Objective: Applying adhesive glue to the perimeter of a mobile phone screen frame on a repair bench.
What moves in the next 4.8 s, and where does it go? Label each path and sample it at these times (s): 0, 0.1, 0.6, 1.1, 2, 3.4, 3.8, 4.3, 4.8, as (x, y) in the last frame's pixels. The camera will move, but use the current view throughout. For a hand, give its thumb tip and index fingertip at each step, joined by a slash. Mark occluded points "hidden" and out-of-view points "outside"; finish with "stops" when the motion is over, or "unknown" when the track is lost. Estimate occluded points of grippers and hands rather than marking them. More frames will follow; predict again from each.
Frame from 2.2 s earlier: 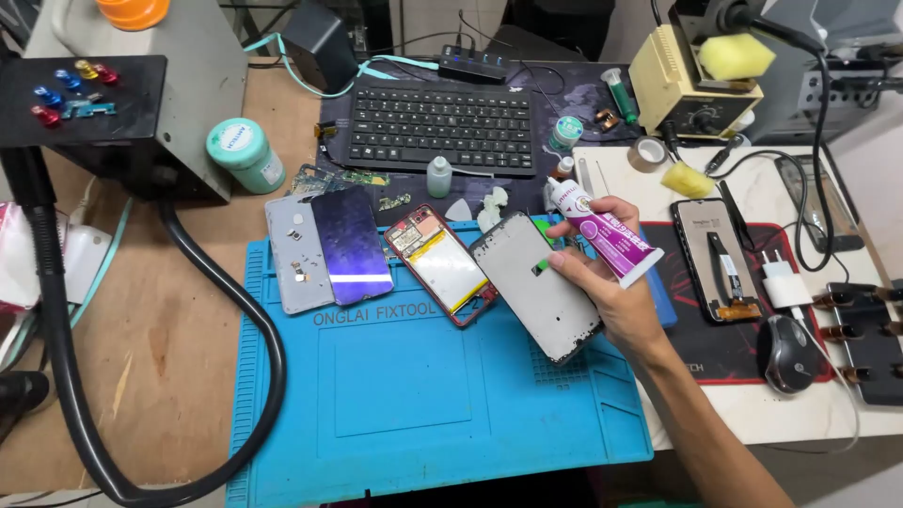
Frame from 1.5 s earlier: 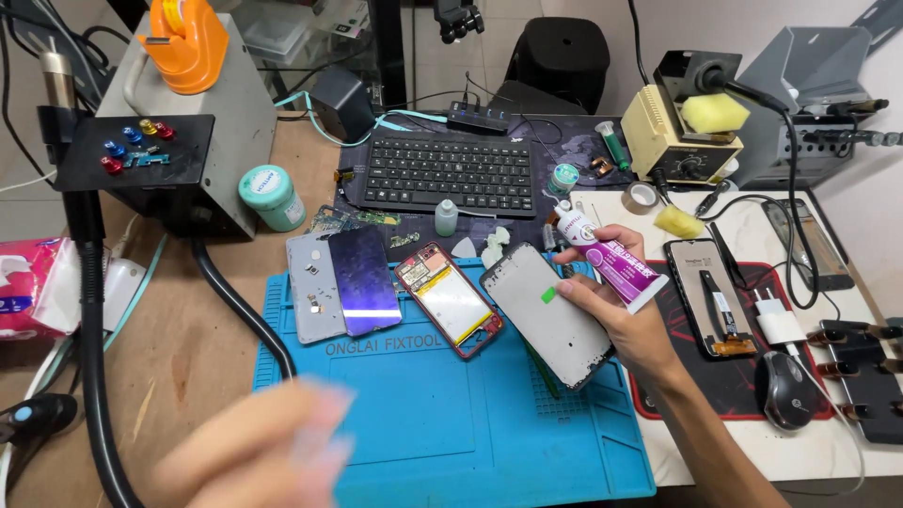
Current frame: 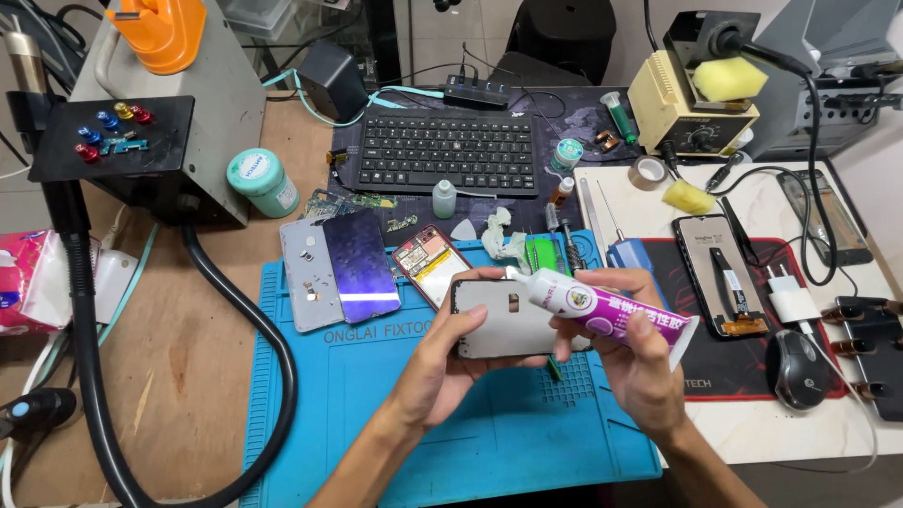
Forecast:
gray phone screen frame with black rim: (516, 319) (520, 326) (522, 332) (520, 347) (511, 362) (500, 376) (485, 365) (494, 349) (498, 324)
purple and white glue tube: (600, 310) (592, 321) (561, 331) (641, 253) (550, 294) (566, 295) (566, 295) (566, 295) (572, 282)
left hand: (488, 308)/(501, 280) (457, 287)/(505, 282) (452, 286)/(508, 287) (435, 288)/(506, 293) (497, 324)/(507, 315) (500, 340)/(510, 319) (494, 341)/(488, 343) (484, 322)/(486, 308) (469, 329)/(466, 293)
right hand: (630, 317)/(587, 287) (600, 329)/(569, 293) (565, 349)/(556, 305) (692, 292)/(677, 243) (546, 298)/(532, 270) (513, 319)/(527, 320) (516, 311)/(521, 325) (554, 285)/(580, 310) (582, 312)/(558, 247)

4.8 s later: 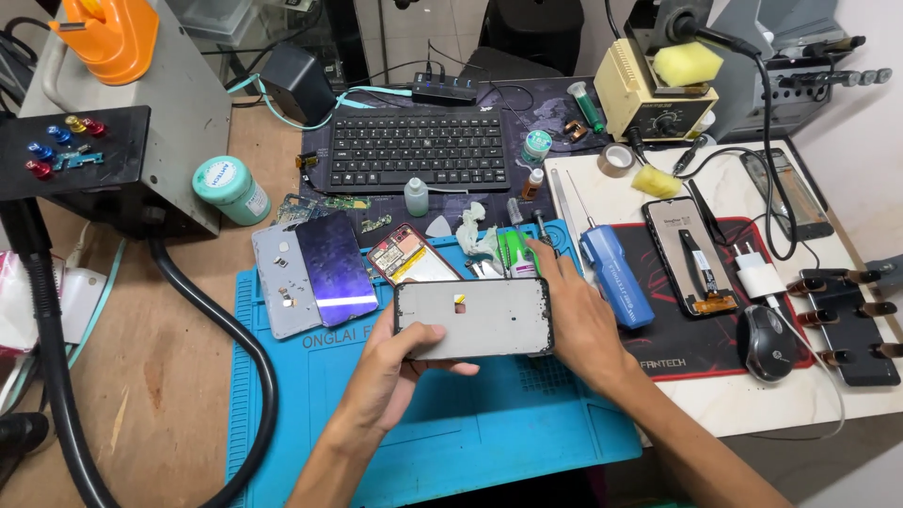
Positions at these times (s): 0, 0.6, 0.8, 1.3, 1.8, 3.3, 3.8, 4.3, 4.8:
gray phone screen frame with black rim: (473, 319) (461, 306) (456, 295) (460, 297) (458, 301) (512, 341) (510, 346) (511, 358) (510, 357)
purple and white glue tube: (526, 272) (557, 276) (588, 273) (645, 281) (639, 287) (496, 279) (491, 284) (496, 294) (498, 286)
left hand: (443, 326)/(440, 290) (427, 324)/(439, 268) (423, 318)/(429, 261) (425, 315)/(435, 264) (429, 317)/(433, 271) (482, 353)/(500, 300) (483, 359)/(504, 326) (474, 365)/(505, 332) (473, 363)/(505, 316)
right hand: (557, 302)/(530, 239) (556, 261)/(545, 257) (608, 234)/(587, 223) (612, 309)/(615, 223) (680, 267)/(610, 251) (515, 297)/(511, 259) (495, 316)/(491, 274) (509, 322)/(490, 286) (502, 313)/(508, 268)

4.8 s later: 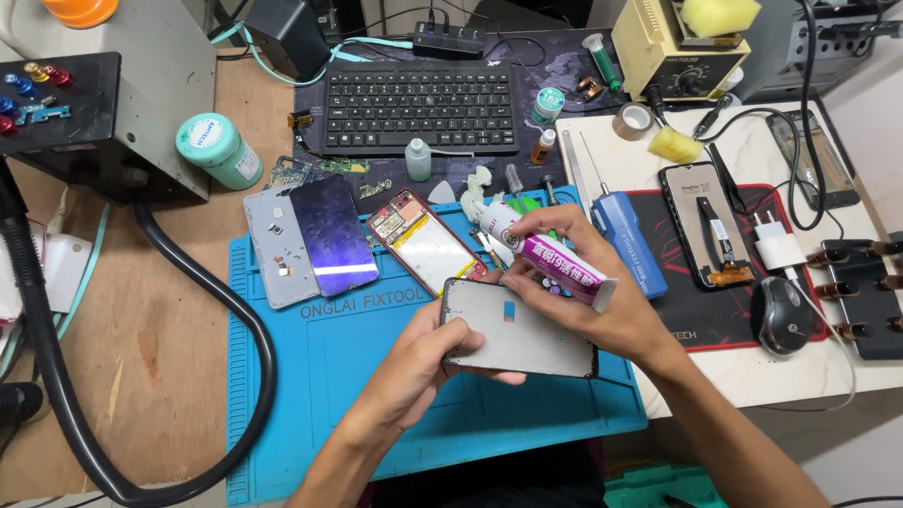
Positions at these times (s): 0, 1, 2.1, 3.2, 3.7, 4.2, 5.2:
gray phone screen frame with black rim: (518, 329) (510, 334) (523, 334) (507, 321) (495, 314) (482, 314) (471, 305)
purple and white glue tube: (547, 255) (602, 233) (534, 269) (535, 262) (532, 263) (545, 268) (549, 256)
left hand: (479, 335)/(512, 286) (458, 334)/(492, 287) (494, 342)/(515, 315) (477, 332)/(503, 312) (464, 322)/(489, 300) (442, 322)/(477, 289) (442, 309)/(457, 292)
right hand: (511, 284)/(519, 235) (554, 255)/(576, 206) (497, 304)/(498, 256) (499, 279)/(499, 244) (506, 275)/(498, 247) (523, 281)/(514, 251) (525, 273)/(522, 233)

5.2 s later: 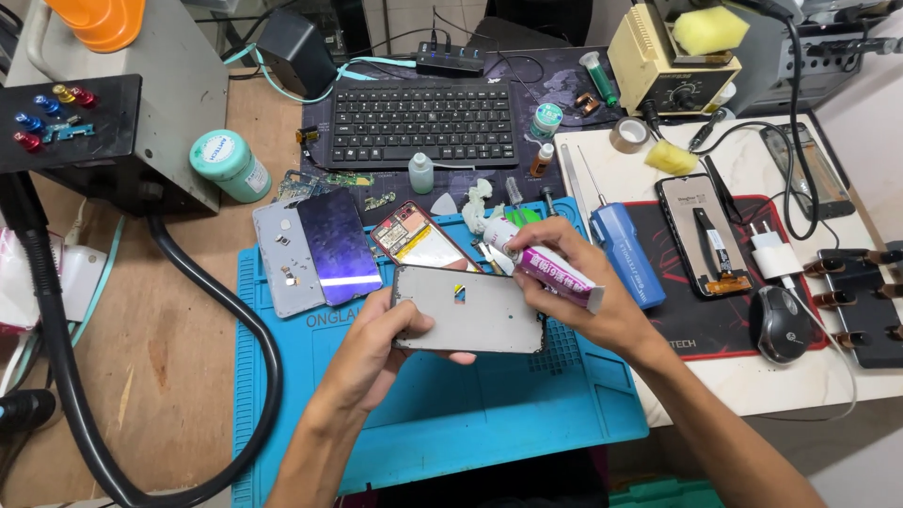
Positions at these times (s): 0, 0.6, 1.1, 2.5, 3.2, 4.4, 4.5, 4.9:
gray phone screen frame with black rim: (468, 310) (477, 308) (480, 312) (509, 360) (473, 323) (475, 346) (474, 342) (450, 288)
purple and white glue tube: (545, 264) (596, 244) (599, 245) (555, 254) (619, 260) (558, 301) (556, 297) (539, 235)
left hand: (441, 315)/(456, 298) (424, 301)/(453, 279) (427, 306)/(459, 281) (502, 290)/(564, 319) (446, 271)/(520, 282) (451, 285)/(521, 299) (450, 282)/(519, 299) (434, 238)/(492, 252)
right hand: (522, 280)/(517, 242) (552, 264)/(565, 211) (558, 267)/(572, 210) (519, 276)/(527, 232) (642, 240)/(593, 241) (551, 303)/(544, 271) (551, 298)/(543, 266) (543, 229)/(522, 211)

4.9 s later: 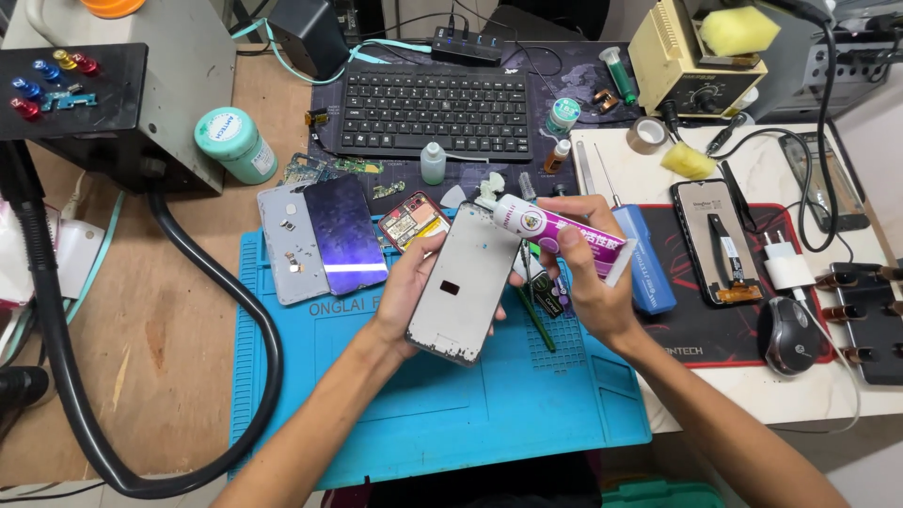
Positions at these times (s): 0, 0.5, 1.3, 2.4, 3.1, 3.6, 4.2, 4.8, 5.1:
gray phone screen frame with black rim: (464, 282) (453, 262) (450, 267) (442, 271) (441, 263) (432, 256) stops
purple and white glue tube: (562, 234) (562, 225) (544, 248) (554, 201) (555, 222) (555, 228) stops
left hand: (451, 231)/(509, 248) (433, 210)/(497, 225) (435, 216)/(497, 230) (417, 222)/(486, 238) (423, 210)/(488, 231) (412, 201)/(478, 215) (404, 201)/(467, 214) (414, 204)/(476, 217) (406, 204)/(471, 219)
right hand: (568, 228)/(545, 208) (566, 232)/(562, 196) (537, 271)/(547, 228) (545, 224)/(578, 174) (534, 237)/(564, 195) (535, 240)/(562, 198) stops

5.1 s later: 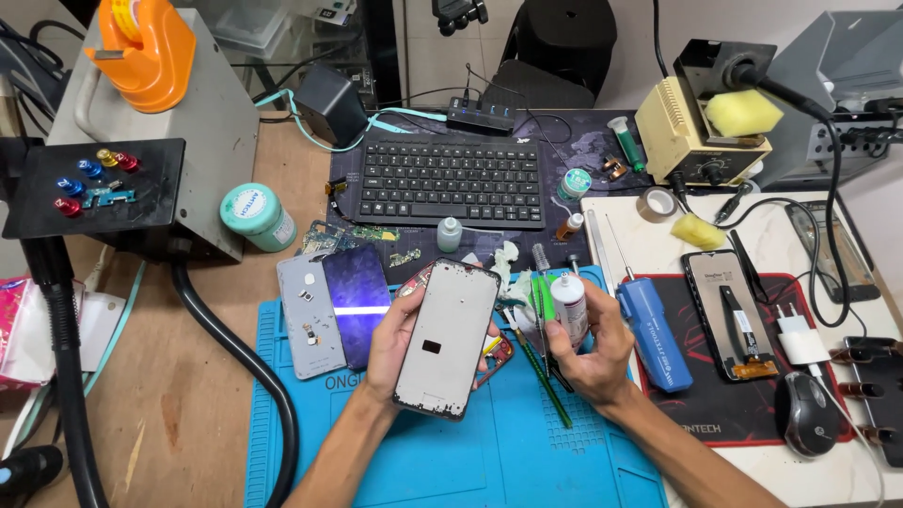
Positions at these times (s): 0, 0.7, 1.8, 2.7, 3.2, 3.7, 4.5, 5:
gray phone screen frame with black rim: (446, 339) (446, 339) (435, 341) (446, 344) (479, 332) (502, 327) (492, 337) (492, 351)
purple and white glue tube: (570, 309) (569, 309) (525, 189) (565, 267) (620, 288) (607, 323) (596, 331) (586, 327)
left hand: (424, 287)/(487, 302) (424, 290)/(490, 307) (412, 290)/(479, 300) (422, 293)/(487, 307) (464, 280)/(522, 300) (496, 274)/(541, 300) (479, 278)/(540, 302) (484, 292)/(540, 320)
right hand: (553, 322)/(578, 283) (554, 325)/(566, 298) (520, 200)/(519, 191) (569, 269)/(566, 241) (574, 326)/(588, 259) (561, 353)/(573, 291) (590, 334)/(576, 296) (576, 334)/(576, 299)

